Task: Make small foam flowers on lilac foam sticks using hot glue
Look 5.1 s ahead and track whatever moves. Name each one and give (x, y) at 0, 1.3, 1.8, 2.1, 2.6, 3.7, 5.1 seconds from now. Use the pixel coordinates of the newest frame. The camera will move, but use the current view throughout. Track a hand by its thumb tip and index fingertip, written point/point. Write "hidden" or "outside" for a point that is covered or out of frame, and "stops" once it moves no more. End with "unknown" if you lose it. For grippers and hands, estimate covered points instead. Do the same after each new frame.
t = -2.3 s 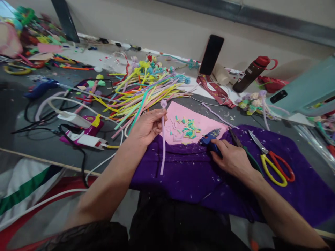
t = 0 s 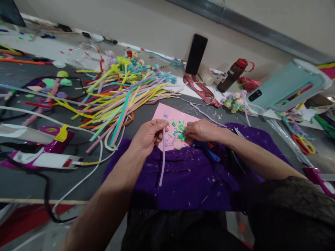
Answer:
lilac foam stick with flower head: (164, 150) (166, 156) (173, 162) (179, 166) (180, 165) (182, 166) (177, 168)
left hand: (168, 124)/(167, 128) (173, 127)/(172, 132) (178, 131)/(178, 136) (183, 133)/(181, 140) (186, 136)/(183, 143) (189, 141)/(185, 144) (186, 141)/(183, 146)
right hand: (190, 135)/(189, 137) (195, 126)/(192, 124) (191, 132)/(190, 132) (188, 137)/(187, 139) (187, 136)/(186, 138) (190, 138)/(191, 141) (185, 140)/(188, 143)

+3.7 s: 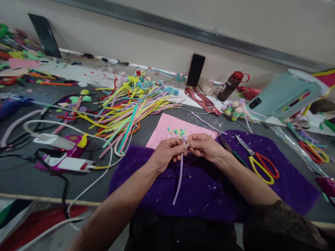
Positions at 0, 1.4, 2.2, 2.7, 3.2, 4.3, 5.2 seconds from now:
blue hot glue gun with orange trigger: (205, 152) (205, 152) (205, 152) (206, 149) (229, 142) (205, 158) (203, 158)
left hand: (188, 147)/(185, 150) (185, 147)/(183, 152) (184, 142)/(181, 147) (184, 142)/(181, 146) (182, 141)/(179, 146) stops
right hand: (189, 144)/(190, 147) (185, 146)/(188, 149) (217, 135)/(212, 134) (207, 159)/(212, 150) (233, 155)/(218, 149) (202, 175)/(197, 168) (199, 174)/(197, 169)

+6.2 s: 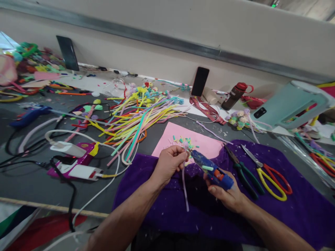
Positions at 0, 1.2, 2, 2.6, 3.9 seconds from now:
lilac foam stick with flower head: (184, 178) (182, 193) (173, 197) (169, 193) (166, 194)
blue hot glue gun with orange trigger: (213, 171) (208, 157) hidden hidden hidden
left hand: (188, 153)/(186, 158) (190, 155)/(186, 162) (194, 159)/(191, 166) (195, 164)/(190, 170) (196, 165)/(191, 170)
right hand: (209, 188)/(205, 181) (214, 167)/(215, 156) (203, 152)/(201, 154) (202, 157)/(199, 158) (201, 159)/(197, 159)

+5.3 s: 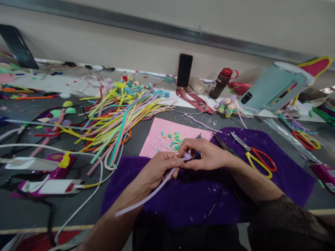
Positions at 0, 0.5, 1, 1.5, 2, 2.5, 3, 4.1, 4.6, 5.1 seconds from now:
lilac foam stick with flower head: (157, 190) (153, 181) (148, 180) (148, 183) (157, 183) (156, 179) (154, 180) (166, 183) (165, 178) (167, 182)
left hand: (184, 161)/(179, 170) (169, 149)/(171, 153) (159, 145)/(161, 145) (160, 145)/(162, 146) (170, 147)/(170, 153) (167, 145)/(168, 146) (163, 144)/(164, 144) (170, 145)/(171, 149) (170, 144)/(171, 148) (173, 145)/(173, 151)
right hand: (186, 167)/(181, 159) (194, 147)/(188, 138) (179, 157)/(178, 156) (173, 151)/(172, 151) (180, 149)/(177, 146) (180, 150)/(178, 150) (172, 154)/(171, 153) (180, 148)/(178, 148) (179, 148)/(174, 144) (181, 142)/(179, 144)

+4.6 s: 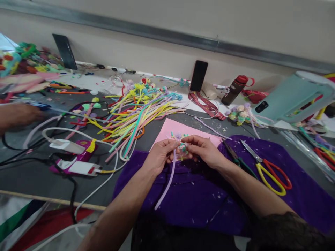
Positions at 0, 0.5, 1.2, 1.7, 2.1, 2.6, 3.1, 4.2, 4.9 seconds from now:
lilac foam stick with flower head: (172, 174) (174, 177) (180, 177) (180, 179) (177, 179) (178, 178) (179, 177) (175, 183) (175, 185)
blue hot glue gun with orange trigger: hidden hidden hidden hidden hidden hidden (208, 152) (221, 152) (210, 159)
left hand: (179, 142)/(180, 147) (182, 144)/(181, 150) (185, 145)/(184, 151) (185, 146)/(183, 153) (187, 149)/(184, 154) (187, 150)/(184, 154) (186, 148)/(182, 153) (184, 148)/(180, 152) (183, 147)/(180, 154)
right hand: (188, 147)/(184, 143) (190, 142)/(189, 144) (189, 144)/(188, 145) (187, 147)/(188, 151) (189, 148)/(188, 152) (190, 150)/(190, 153) (220, 142)/(217, 143) (225, 165)/(212, 161) (209, 175)/(205, 171)

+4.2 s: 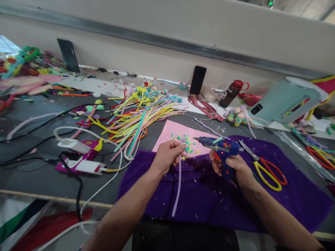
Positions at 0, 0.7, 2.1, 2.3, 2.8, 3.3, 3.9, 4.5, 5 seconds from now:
lilac foam stick with flower head: (180, 179) (179, 181) (180, 179) (180, 179) (177, 177) (176, 180) (177, 181) (165, 178) (164, 179)
blue hot glue gun with orange trigger: (221, 149) (212, 156) (210, 156) (209, 155) (212, 151) (212, 154) hidden hidden hidden
left hand: (187, 146)/(183, 150) (185, 145)/(182, 152) (186, 145)/(183, 152) (186, 145)/(184, 152) (183, 144)/(181, 150) (185, 146)/(183, 152) (188, 147)/(185, 156) (190, 155)/(189, 160) (191, 160)/(188, 164)
right hand: (225, 160)/(214, 158) (211, 170)/(207, 167) (210, 168)/(210, 172) (209, 168)/(211, 173) (212, 162)/(213, 152) (214, 163)/(216, 154) (193, 151)/(190, 150) (202, 146)/(199, 147) (201, 151)/(197, 152)

